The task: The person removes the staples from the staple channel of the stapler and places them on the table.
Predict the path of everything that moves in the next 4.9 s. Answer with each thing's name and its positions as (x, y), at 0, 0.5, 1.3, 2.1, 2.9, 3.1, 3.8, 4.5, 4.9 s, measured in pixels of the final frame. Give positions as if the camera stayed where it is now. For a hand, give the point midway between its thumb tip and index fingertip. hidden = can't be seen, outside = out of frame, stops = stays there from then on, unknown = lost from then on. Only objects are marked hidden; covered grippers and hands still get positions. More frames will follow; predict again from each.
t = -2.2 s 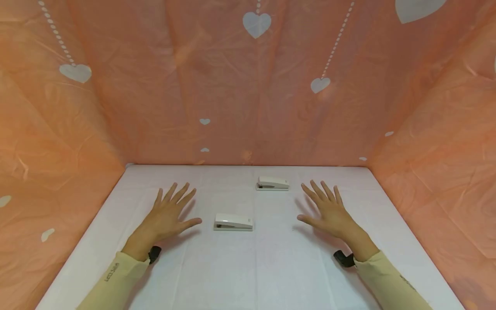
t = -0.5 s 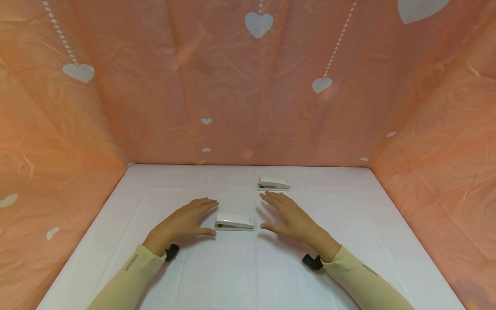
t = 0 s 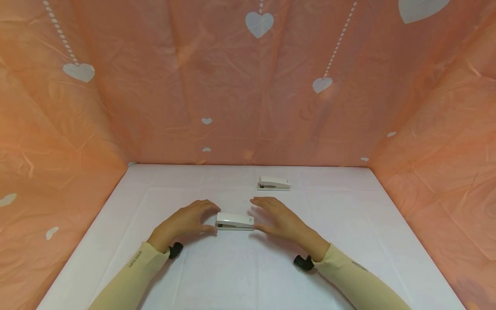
white stapler: (235, 221) (234, 221) (234, 221) (234, 221) (236, 219) (238, 219) (243, 221) (249, 222) (251, 222)
right hand: (249, 215) (237, 220) (225, 223) (223, 221) (233, 214) (236, 213) (248, 212) (262, 213) (268, 214)

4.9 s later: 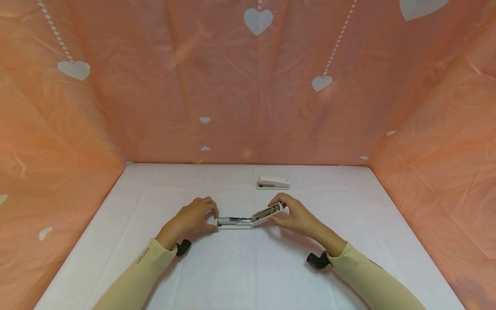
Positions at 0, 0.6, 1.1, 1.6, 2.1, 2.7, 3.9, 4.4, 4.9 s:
right hand: (267, 214) (271, 219) (268, 219) (254, 216) (237, 221) (229, 224) (228, 223) (225, 221) (224, 219)

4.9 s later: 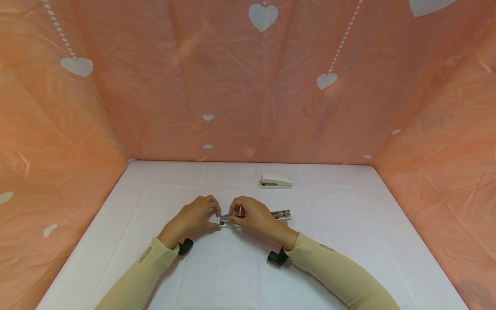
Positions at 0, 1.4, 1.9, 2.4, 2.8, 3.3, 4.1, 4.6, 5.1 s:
silver strip of staples: (226, 217) (232, 218) (234, 227) (235, 233) (235, 237) stops
left hand: (216, 224) (216, 225) (217, 225) (217, 225) (217, 225) (217, 225) (219, 222) (227, 202) (238, 188)
right hand: (227, 218) (234, 219) (236, 226) (236, 233) (235, 237) (239, 238) (243, 235) (260, 209) (273, 189)

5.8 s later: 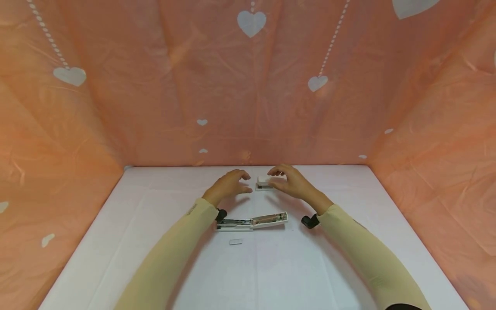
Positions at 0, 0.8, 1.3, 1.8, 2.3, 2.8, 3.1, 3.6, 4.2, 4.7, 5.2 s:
right hand: (266, 179) (263, 181) (263, 183) (263, 183) (264, 182) (263, 183) (263, 183) (266, 179) (270, 177) (277, 174) (280, 174)

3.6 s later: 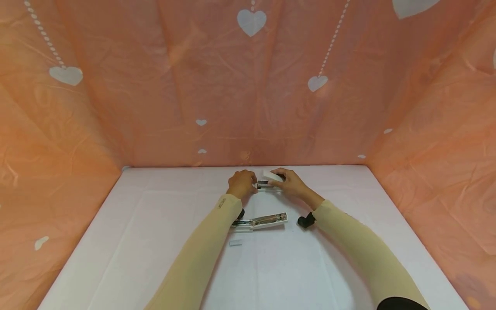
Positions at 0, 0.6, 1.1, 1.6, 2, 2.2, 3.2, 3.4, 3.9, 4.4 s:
white stapler: (271, 182) (272, 182) (276, 183) (277, 183) (279, 184) (280, 184) (283, 183) stops
right hand: (265, 179) (269, 177) (276, 174) (280, 174) (284, 170) (286, 169) (296, 171) (299, 173) (303, 178) (302, 178)

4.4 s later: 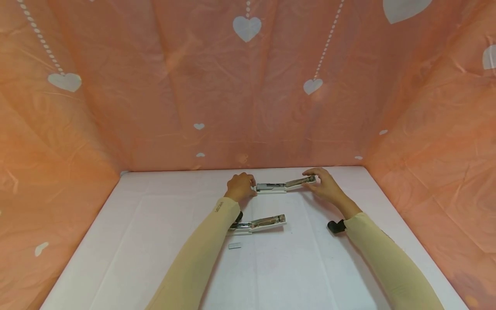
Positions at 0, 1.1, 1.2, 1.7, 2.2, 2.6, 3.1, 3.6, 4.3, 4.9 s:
right hand: (300, 180) (270, 186) (268, 187) (266, 189) (264, 189) (265, 188) (265, 186) (263, 186) stops

